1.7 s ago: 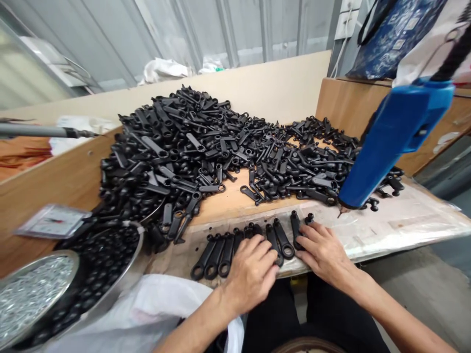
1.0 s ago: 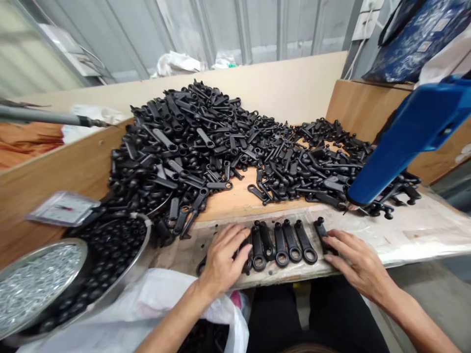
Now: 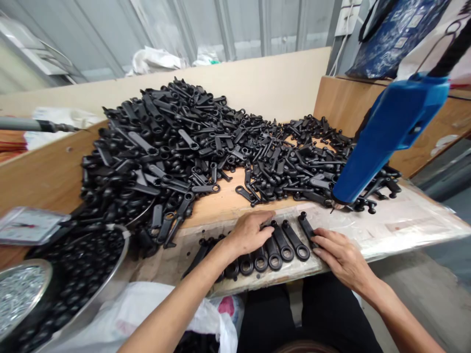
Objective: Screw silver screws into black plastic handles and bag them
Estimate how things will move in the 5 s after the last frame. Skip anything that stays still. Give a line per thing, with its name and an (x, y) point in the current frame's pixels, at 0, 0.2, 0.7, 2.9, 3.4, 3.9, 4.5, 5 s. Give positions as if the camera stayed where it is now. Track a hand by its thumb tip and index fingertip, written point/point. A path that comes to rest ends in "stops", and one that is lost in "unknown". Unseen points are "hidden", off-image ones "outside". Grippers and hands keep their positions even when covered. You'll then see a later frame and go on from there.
handful of silver screws: hidden hidden hidden outside (193, 216) hidden hidden (320, 304)
left hand: (269, 228)/(275, 216) (281, 231)/(291, 224) (227, 223)/(232, 214) unknown
right hand: (320, 248)/(312, 242) (319, 251)/(309, 245) (314, 259)/(307, 247) outside (192, 218)/(193, 212) (335, 321)/(318, 338) (371, 257)/(366, 266) (344, 289)/(331, 300)

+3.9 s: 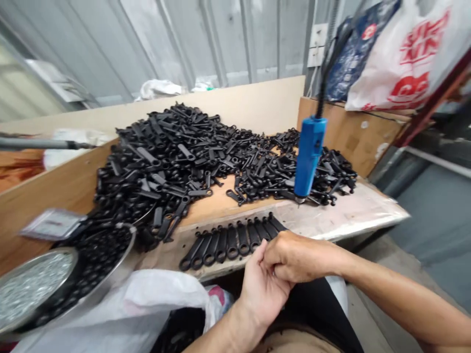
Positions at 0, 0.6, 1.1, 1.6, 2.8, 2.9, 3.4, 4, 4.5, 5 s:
handful of silver screws: hidden hidden (280, 267) (253, 270) (261, 275) (261, 275) (261, 274) (254, 267) (257, 270) (250, 268)
left hand: (270, 242)/(283, 244) (314, 211)/(330, 214) (274, 237)/(290, 234) (252, 242)/(265, 236) (259, 244)/(277, 242) (259, 245)/(278, 243) (258, 246)/(277, 241) (247, 240)/(263, 234) (250, 242)/(269, 235) (245, 241)/(257, 235)
right hand: (283, 269)/(271, 282) (321, 234)/(318, 241) (295, 253)/(288, 264) (268, 245)/(266, 250) (275, 216)/(273, 218) (276, 216)/(275, 218) (264, 221)/(267, 222) (266, 258)/(262, 265) (268, 260)/(263, 268) (264, 261)/(256, 264)

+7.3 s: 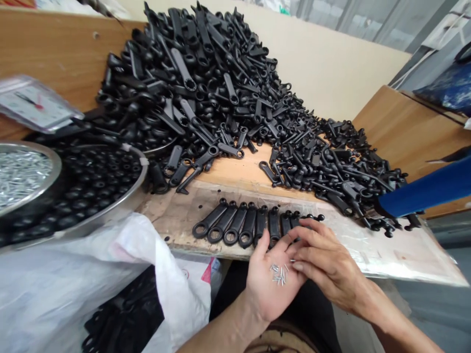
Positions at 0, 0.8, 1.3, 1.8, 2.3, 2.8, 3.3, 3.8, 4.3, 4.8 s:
handful of silver screws: (279, 275) (285, 278) (286, 282) (269, 273) (271, 275) (289, 293) (290, 288) (272, 278) (272, 277) (287, 300)
left hand: (270, 232)/(296, 233) (274, 232)/(304, 233) (274, 236)/(306, 236) (259, 230)/(288, 229) (262, 231)/(292, 230) (278, 241)/(308, 246) (281, 239)/(312, 243) (261, 231)/(295, 233) (262, 232)/(296, 234) (275, 244)/(307, 256)
right hand: (301, 261)/(293, 264) (315, 279)/(300, 282) (307, 280)/(300, 281) (304, 208)/(299, 213) (307, 210)/(301, 213) (307, 287)/(291, 291) (308, 274)/(297, 280) (296, 209)/(290, 214) (301, 222)/(291, 220) (307, 309)/(291, 307)

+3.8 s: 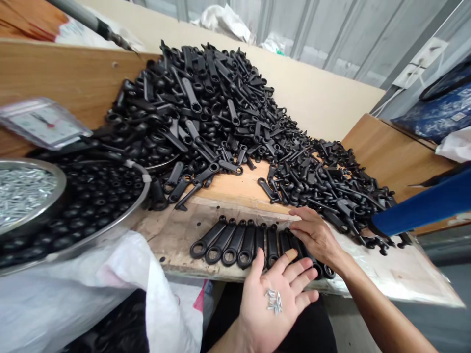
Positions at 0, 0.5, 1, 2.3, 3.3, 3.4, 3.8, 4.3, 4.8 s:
handful of silver screws: (274, 302) (274, 300) (291, 327) (260, 301) (272, 310) (274, 311) (266, 310) (236, 295) (236, 302)
left hand: (262, 250)/(296, 252) (262, 251)/(297, 253) (276, 264)/(309, 277) (249, 251)/(282, 250) (255, 257)/(289, 255) (256, 257)/(290, 256) (253, 255)/(284, 261) (225, 247)/(258, 240) (229, 251)/(262, 246)
right hand: (295, 227)/(289, 232) (301, 240)/(291, 238) (311, 336)/(295, 334) (280, 222)/(277, 226) (296, 325)/(279, 325) (297, 328)/(281, 327) (291, 320)/(271, 319) (272, 220)/(269, 227) (268, 220)/(265, 223)

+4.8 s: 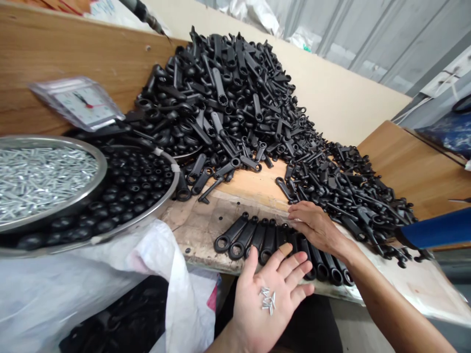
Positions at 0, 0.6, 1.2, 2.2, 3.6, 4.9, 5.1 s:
handful of silver screws: (267, 300) (287, 315) (284, 313) (298, 317) (262, 292) (260, 291) (256, 287)
left hand: (256, 249)/(290, 247) (272, 258)/(311, 262) (269, 255)/(305, 254) (280, 260)/(313, 266) (249, 245)/(283, 242) (247, 246)/(277, 243) (246, 245)/(269, 241)
right hand: (293, 221)/(288, 223) (291, 233)/(287, 228) (306, 243)/(297, 238) (320, 329)/(301, 322) (282, 218)/(275, 222) (268, 280)/(249, 283) (266, 277)/(249, 281)

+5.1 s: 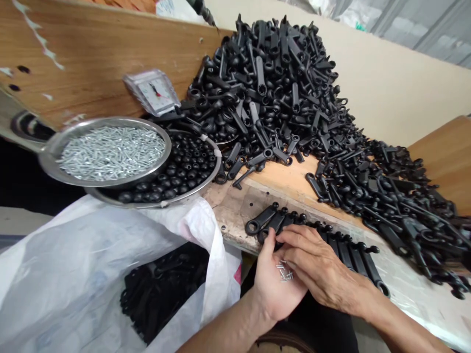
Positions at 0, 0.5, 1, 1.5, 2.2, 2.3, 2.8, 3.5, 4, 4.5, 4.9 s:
handful of silver screws: (285, 272) (284, 270) (283, 271) (293, 283) (297, 293) (298, 295) (274, 264) (263, 262) (258, 259) (256, 266) (222, 243)
left hand: (276, 232)/(301, 232) (274, 229)/(308, 232) (273, 228)/(306, 230) (283, 237)/(313, 244) unknown
right hand: (296, 264)/(279, 264) (307, 205)/(301, 211) (304, 206)/(297, 212) (311, 290)/(295, 291) (309, 289)/(303, 296) (305, 286)/(298, 291) (297, 223)/(290, 227) (287, 206)/(285, 210) (275, 243)/(258, 244) (264, 250)/(256, 253) (281, 201)/(282, 207)

